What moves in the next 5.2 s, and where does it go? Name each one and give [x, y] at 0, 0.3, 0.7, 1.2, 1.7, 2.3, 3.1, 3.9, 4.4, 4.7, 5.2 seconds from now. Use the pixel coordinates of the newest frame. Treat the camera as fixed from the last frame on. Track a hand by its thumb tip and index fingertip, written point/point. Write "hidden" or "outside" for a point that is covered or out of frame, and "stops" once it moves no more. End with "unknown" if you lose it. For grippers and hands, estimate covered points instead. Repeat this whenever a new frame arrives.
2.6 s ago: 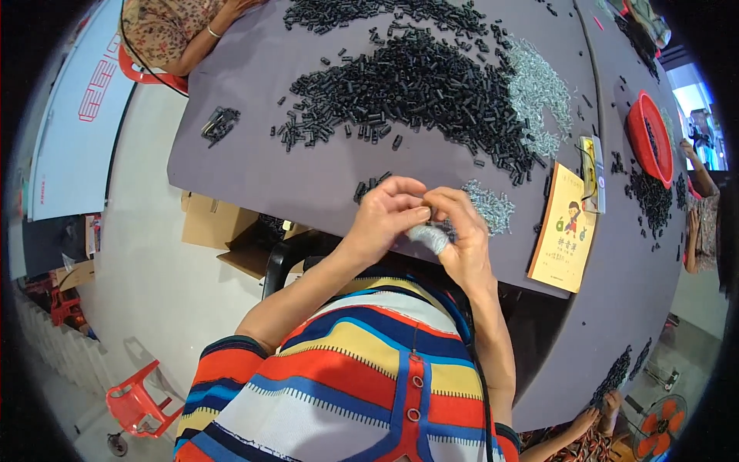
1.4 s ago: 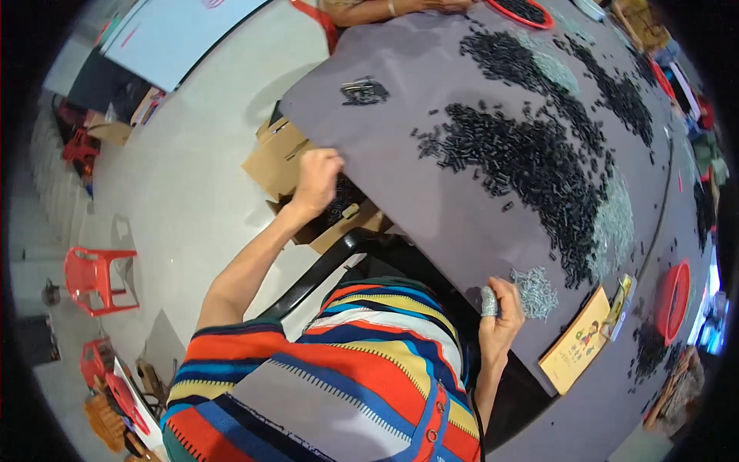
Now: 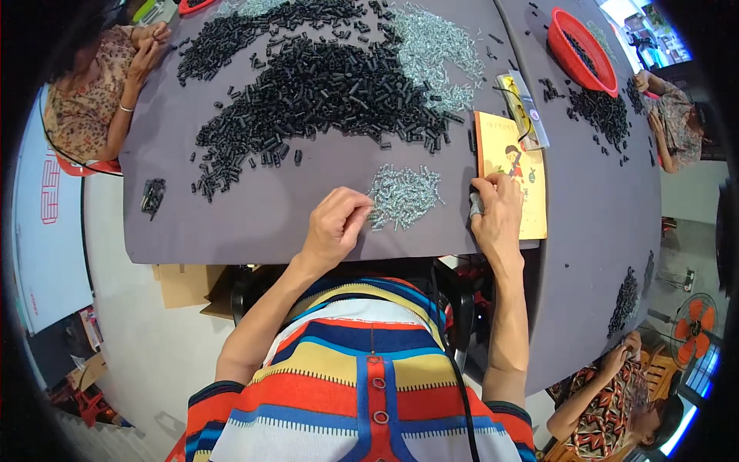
left hand: [366, 212]/[367, 206] [367, 211]/[366, 204] [368, 210]/[367, 205] [368, 211]/[368, 206] [371, 209]/[371, 204] [371, 208]/[371, 204] [369, 210]/[368, 204] [421, 190]/[424, 184] [431, 188]/[440, 180] [441, 196]/[450, 187] [435, 184]/[435, 187]
right hand: [488, 209]/[478, 182] [479, 186]/[470, 168] [488, 191]/[480, 172] [479, 163]/[468, 135] [477, 146]/[465, 125] [466, 147]/[457, 126] [456, 211]/[449, 189] [454, 203]/[452, 192] [452, 202]/[453, 191] [451, 195]/[452, 190] [443, 203]/[439, 183]

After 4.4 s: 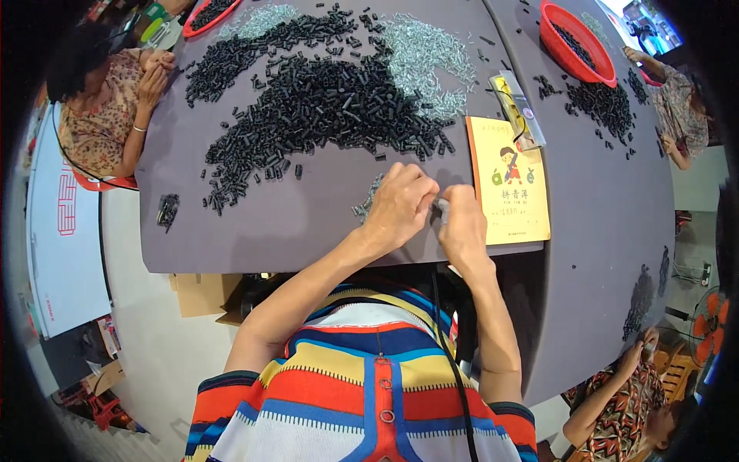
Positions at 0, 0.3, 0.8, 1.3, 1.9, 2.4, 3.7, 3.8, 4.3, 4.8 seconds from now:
left hand: [426, 195]/[434, 187] [435, 202]/[443, 192] [428, 190]/[428, 194] [421, 186]/[426, 193] [418, 188]/[420, 194] [412, 187]/[414, 197] [377, 167]/[374, 162] [376, 166]/[373, 161] [371, 166]/[371, 161] [421, 159]/[426, 143]
right hand: [450, 207]/[449, 196] [446, 200]/[447, 195] [438, 209]/[432, 190] [435, 201]/[429, 191] [436, 204]/[428, 194] [431, 208]/[423, 196] [450, 201]/[451, 193] stops

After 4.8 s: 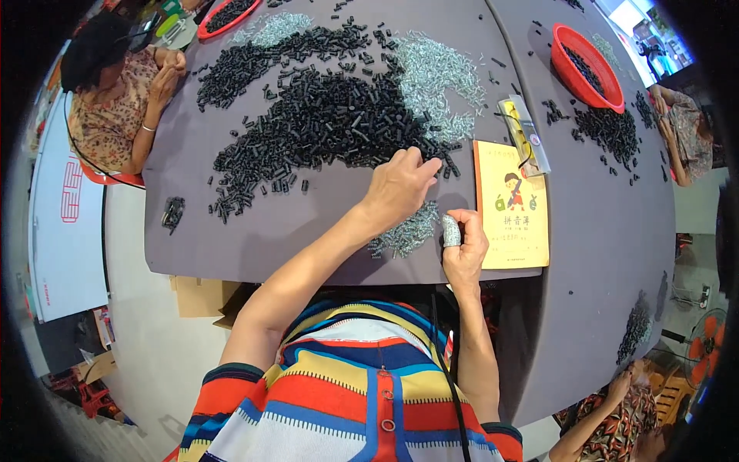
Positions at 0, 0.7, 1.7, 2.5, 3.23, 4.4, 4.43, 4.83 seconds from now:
small black plastic piece: hidden hidden hidden hidden [381, 202] [342, 213] stops
left hand: [428, 180]/[434, 164] [407, 169]/[412, 165] [367, 183]/[360, 176] [394, 168]/[396, 163] [376, 212]/[384, 196] [341, 219]/[345, 213] [338, 215]/[341, 210] [335, 216]/[338, 207]
right hand: [449, 225]/[452, 216] [448, 225]/[451, 215] [452, 223]/[454, 215] [455, 227]/[454, 214] [441, 222]/[440, 212] [383, 216]/[363, 195] [385, 204]/[367, 187] [385, 191]/[372, 179]

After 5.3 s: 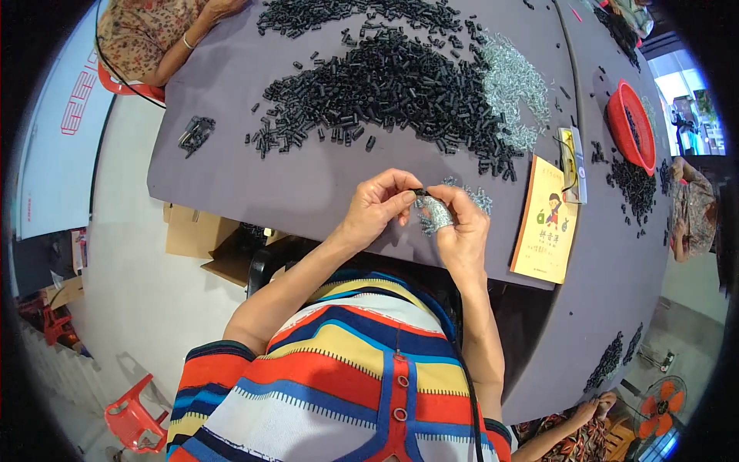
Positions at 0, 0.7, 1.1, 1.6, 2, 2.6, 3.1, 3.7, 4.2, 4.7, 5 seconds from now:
small black plastic piece: [417, 192] [426, 191] [427, 193] [431, 197] [430, 215] [436, 226] [323, 223] hidden hidden hidden hidden
small black plastic piece: [425, 193] [431, 195] [432, 199] [433, 204] [431, 221] [440, 229] hidden hidden hidden hidden hidden
small black plastic piece: [371, 143] [371, 143] [371, 143] [371, 143] [371, 143] [371, 143] [371, 143] [371, 143] [371, 143] [371, 143] [384, 151]
left hand: [412, 195]/[419, 188] [418, 187]/[423, 177] [422, 192]/[426, 183] [425, 187]/[425, 167] [428, 206]/[434, 184] [428, 220]/[441, 205] [318, 210]/[330, 202] [234, 231]/[230, 226] [216, 229]/[204, 230] [343, 173]/[341, 162] [377, 145]/[372, 132]
right hand: [434, 206]/[433, 190] [443, 221]/[440, 200] [442, 221]/[437, 200] [438, 214]/[447, 182] [425, 225]/[427, 201] [423, 231]/[429, 218] [431, 323]/[423, 307] [501, 234]/[497, 216] [489, 225]/[490, 214] [497, 235]/[496, 219] [528, 255]/[536, 215]

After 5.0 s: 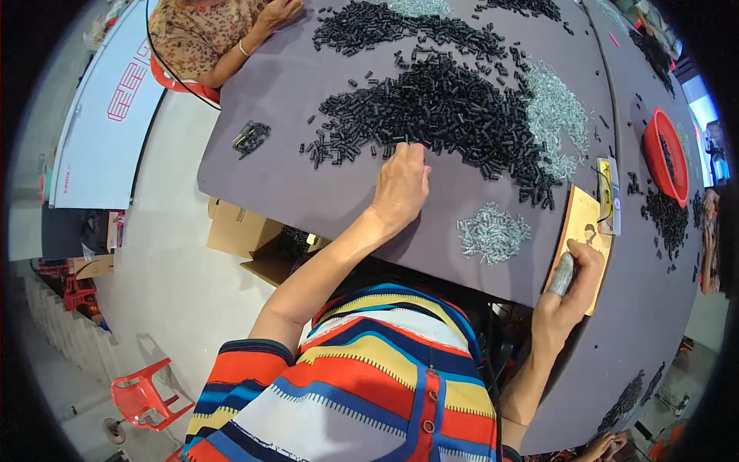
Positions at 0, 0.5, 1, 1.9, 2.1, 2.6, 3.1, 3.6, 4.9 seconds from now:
small black plastic piece: [433, 175] [452, 190] [460, 232] [450, 204] [451, 206] [452, 205] [452, 211] [460, 216] [460, 236]
small black plastic piece: hidden hidden hidden hidden hidden hidden [469, 214] [463, 220] [460, 240]
left hand: [426, 168]/[422, 155] [449, 195]/[448, 192] [456, 237]/[459, 231] [445, 207]/[449, 202] [447, 210]/[451, 203] [446, 206]/[454, 200] [445, 210]/[454, 206] [453, 213]/[461, 207] [453, 228]/[459, 203]
right hand: [559, 285]/[570, 245] [485, 250]/[477, 236] [479, 255]/[471, 232] [505, 202]/[500, 183] [506, 196]/[497, 177] [508, 196]/[505, 179] [472, 226]/[472, 211] [467, 230]/[468, 217] [443, 250]/[454, 220]

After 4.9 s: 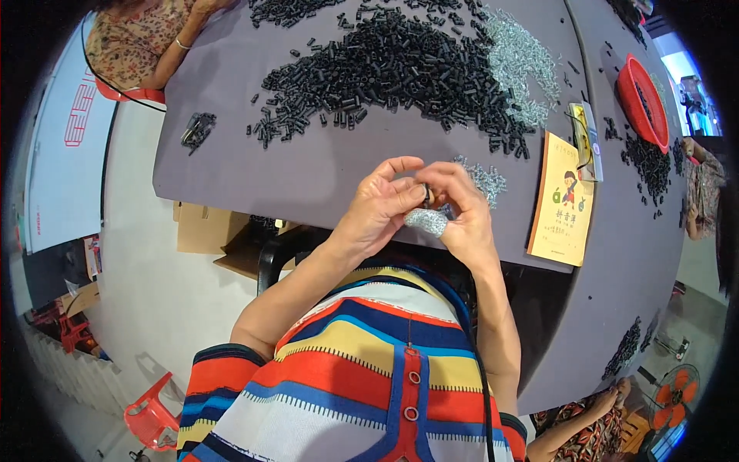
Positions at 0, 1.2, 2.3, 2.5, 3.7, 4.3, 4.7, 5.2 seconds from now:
small black plastic piece: [427, 194] [425, 216] hidden hidden hidden hidden hidden hidden
small black plastic piece: [430, 199] [427, 221] hidden hidden hidden hidden hidden hidden
small black plastic piece: hidden hidden hidden hidden [446, 175] [445, 179] [443, 188] [438, 214]
left hand: [419, 186]/[423, 159] [419, 209]/[421, 187] [339, 189]/[335, 186] [423, 151]/[425, 146] [444, 160]/[449, 163] [437, 176]/[444, 164] [442, 195]/[445, 173] [433, 217]/[440, 205]
right hand: [411, 212]/[419, 178] [407, 231]/[420, 202] [513, 208]/[509, 193] [508, 208]/[508, 190] [460, 204]/[454, 181] [460, 208]/[459, 190] [465, 212]/[461, 190] [446, 225]/[446, 211]

